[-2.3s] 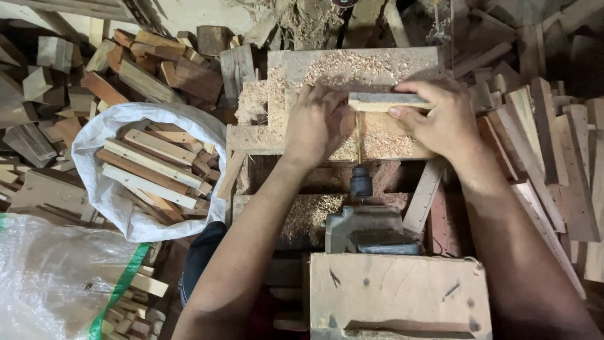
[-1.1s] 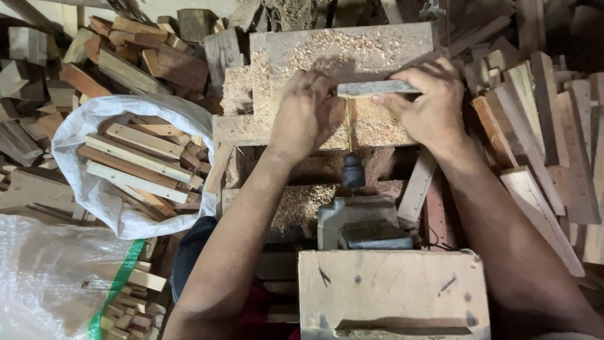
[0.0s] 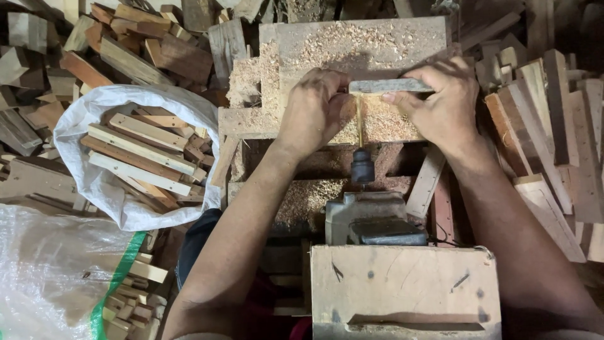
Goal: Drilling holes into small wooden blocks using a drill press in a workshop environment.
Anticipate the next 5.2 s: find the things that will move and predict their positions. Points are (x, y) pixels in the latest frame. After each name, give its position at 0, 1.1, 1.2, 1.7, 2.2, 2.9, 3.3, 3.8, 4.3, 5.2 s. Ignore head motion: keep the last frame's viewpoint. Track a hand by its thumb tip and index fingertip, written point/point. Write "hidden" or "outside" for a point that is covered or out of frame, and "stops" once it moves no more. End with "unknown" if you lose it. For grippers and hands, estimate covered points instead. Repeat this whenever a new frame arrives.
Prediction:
grey-edged wooden block: (398, 86) (396, 97) (397, 86) (334, 87) (319, 87) (318, 88) (317, 89) (318, 90) (320, 94) (176, 100)
left hand: (340, 97)/(345, 89) (343, 111)/(346, 96) (348, 102)/(345, 80) (325, 98)/(328, 80) (339, 92)/(336, 80) (333, 87)/(337, 84) (329, 90)/(330, 79) (344, 98)/(330, 83) (340, 98)/(339, 90) (192, 107)/(178, 103)
right hand: (388, 93)/(404, 82) (385, 105)/(400, 92) (389, 97)/(402, 79) (386, 94)/(384, 77) (375, 93)/(372, 81) (376, 92)/(372, 83) (374, 93)/(371, 81) (375, 93)/(372, 86) (379, 96)/(372, 89) (396, 89)/(403, 70)

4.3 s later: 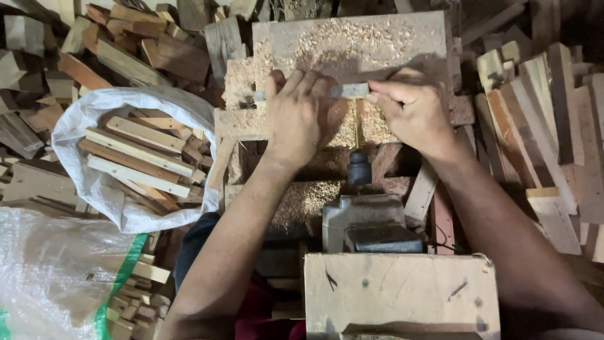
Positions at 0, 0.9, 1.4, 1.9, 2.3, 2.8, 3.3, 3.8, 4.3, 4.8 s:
grey-edged wooden block: (313, 93) (170, 101) (134, 130) hidden hidden hidden (154, 127) stops
pinkish wooden block: (554, 220) hidden hidden hidden (534, 199) (564, 157) (391, 80) (401, 81) stops
left hand: (334, 96)/(333, 88) (184, 109)/(170, 105) (147, 139)/(137, 133) (243, 114)/(231, 89) (302, 115)/(298, 87) (296, 100)/(289, 85) (339, 92)/(347, 71) (354, 88)/(344, 80) (352, 92)/(344, 78) (348, 95)/(348, 82)
right hand: (375, 92)/(367, 85) (391, 85)/(398, 65) (400, 90)/(405, 68) (588, 126)/(597, 99) (581, 232)/(601, 205) (584, 190)/outside (406, 88)/(407, 74) (397, 86)/(415, 75) (399, 81)/(416, 75) (394, 91)/(409, 76)

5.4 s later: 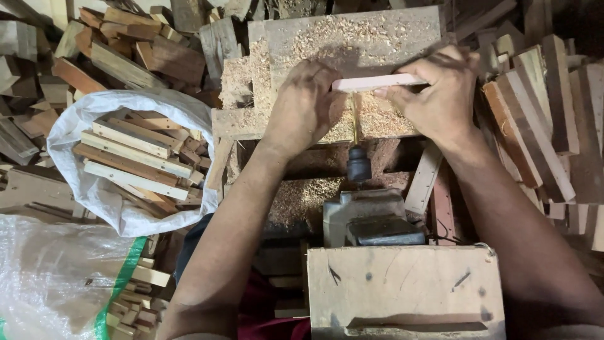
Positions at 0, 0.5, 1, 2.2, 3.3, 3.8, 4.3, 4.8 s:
pinkish wooden block: (387, 82) (389, 88) (324, 81) (316, 86) (316, 101) (126, 90) (135, 143) (143, 162)
left hand: (336, 91)/(336, 80) (338, 101)/(338, 90) (320, 86)/(316, 77) (348, 88)/(326, 78) (325, 98)/(324, 98) (150, 101)/(143, 102) (157, 143)/(156, 147) (272, 100)/(270, 86)
right hand: (375, 90)/(400, 74) (382, 95)/(396, 79) (381, 86)/(377, 63) (375, 85)/(371, 68) (377, 101)/(372, 88) (397, 74)/(397, 53) (406, 80)/(405, 60) (512, 127)/(520, 106)

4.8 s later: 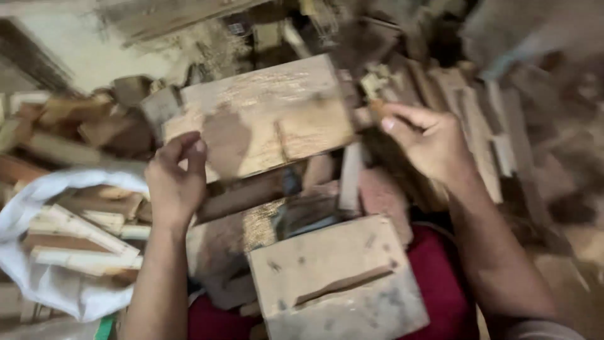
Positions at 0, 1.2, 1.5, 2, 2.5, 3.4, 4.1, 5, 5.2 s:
long thin two-tone wooden strip: hidden (448, 99) (322, 111) (308, 112) (310, 110) (313, 111) (312, 113) (316, 118) (288, 113)
left hand: (200, 147)/(198, 137) (238, 152)/(241, 139) (249, 142)/(217, 115) (252, 138)/(245, 130) (242, 134)/(243, 129) (249, 130)/(245, 129) (251, 133)/(247, 130) (264, 139)/(257, 136) (239, 137)/(229, 129)
right hand: (386, 127)/(385, 111) (473, 125)/(469, 107) (326, 124)/(320, 100) (310, 119)/(313, 103) (303, 116)/(312, 106) (303, 117)/(314, 108) (305, 120)/(314, 109) (305, 128)/(310, 115) (319, 114)/(322, 93)

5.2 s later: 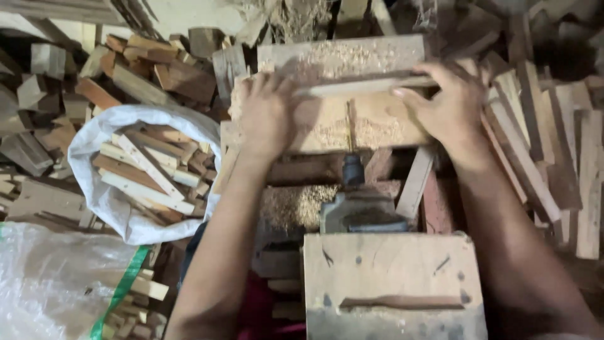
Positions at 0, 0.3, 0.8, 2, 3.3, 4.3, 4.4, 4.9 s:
long thin two-tone wooden strip: (368, 86) (326, 91) (323, 93) (317, 94) (156, 139) (132, 184) stops
left hand: (308, 101)/(300, 90) (321, 95)/(318, 86) (330, 96)/(325, 91) (326, 91)/(321, 89) (159, 133)/(159, 138) (166, 140)/(162, 129) (203, 124)/(199, 116) (307, 124)/(308, 113)
right hand: (401, 96)/(414, 71) (385, 97)/(393, 77) (382, 97)/(389, 86) (373, 96)/(378, 89) (407, 91)/(414, 66) (444, 99)/(449, 80) (504, 93)/(509, 79) outside

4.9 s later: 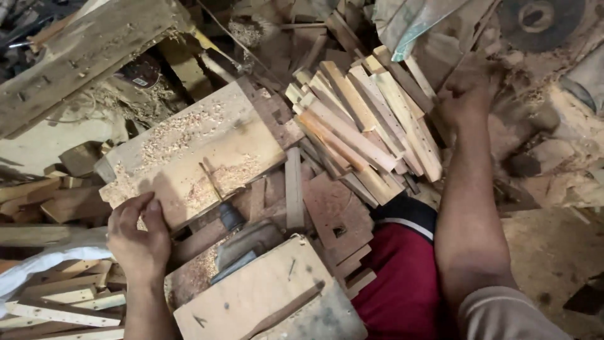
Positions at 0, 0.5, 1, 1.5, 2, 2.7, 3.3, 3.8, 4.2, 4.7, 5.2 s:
pale yellow wooden block: (422, 79) (421, 85) (427, 81) (316, 102) (215, 150) (222, 145) (223, 145) (225, 144) (226, 146) (228, 147) (223, 148)
left hand: (151, 206)/(149, 196) (144, 208)/(144, 200) (142, 207)/(140, 198) (148, 201)/(139, 185) (191, 176)/(175, 162) (189, 174)/(181, 165) (187, 176)/(172, 164) (192, 181)/(179, 166) (187, 184)/(180, 167) (186, 183)/(180, 168) (193, 178)/(182, 170)
right hand: (442, 96)/(448, 95) (439, 109)/(442, 106) (433, 90)/(447, 95) (338, 105)/(330, 95) (235, 142)/(224, 140) (230, 151)/(230, 131) (226, 148)/(234, 133) (228, 151)/(238, 133) (231, 154)/(239, 136) (234, 152)/(240, 134) (228, 157)/(229, 140)

